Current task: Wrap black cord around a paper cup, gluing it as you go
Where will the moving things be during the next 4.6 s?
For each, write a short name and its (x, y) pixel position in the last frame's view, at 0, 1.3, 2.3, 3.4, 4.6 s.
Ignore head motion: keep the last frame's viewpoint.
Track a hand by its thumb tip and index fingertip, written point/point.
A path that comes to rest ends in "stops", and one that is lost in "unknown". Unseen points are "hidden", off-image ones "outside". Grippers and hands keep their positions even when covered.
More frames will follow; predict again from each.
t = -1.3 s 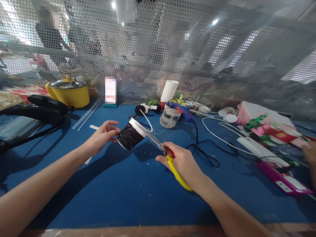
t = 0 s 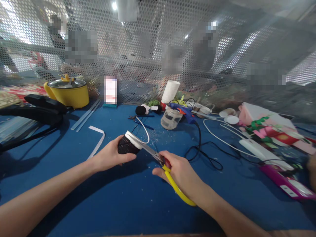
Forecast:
scissors with yellow and red handles: (165, 166) (164, 166) (164, 165) (164, 167) (169, 152)
left hand: (137, 155)/(132, 143) (138, 154)/(132, 146) (138, 155)/(133, 147) (136, 153)/(130, 140) (134, 159)/(132, 134)
right hand: (150, 170)/(157, 161) (150, 170)/(158, 161) (150, 171)/(157, 158) (150, 170)/(158, 163) (170, 157)/(171, 150)

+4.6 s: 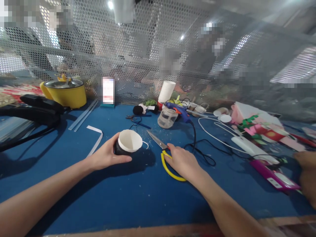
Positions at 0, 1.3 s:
paper cup wrapped in black cord: (128, 144) (132, 152)
left hand: (132, 157)/(130, 133) (133, 166)/(136, 143)
right hand: (167, 154)/(167, 149) (187, 110)/(185, 111)

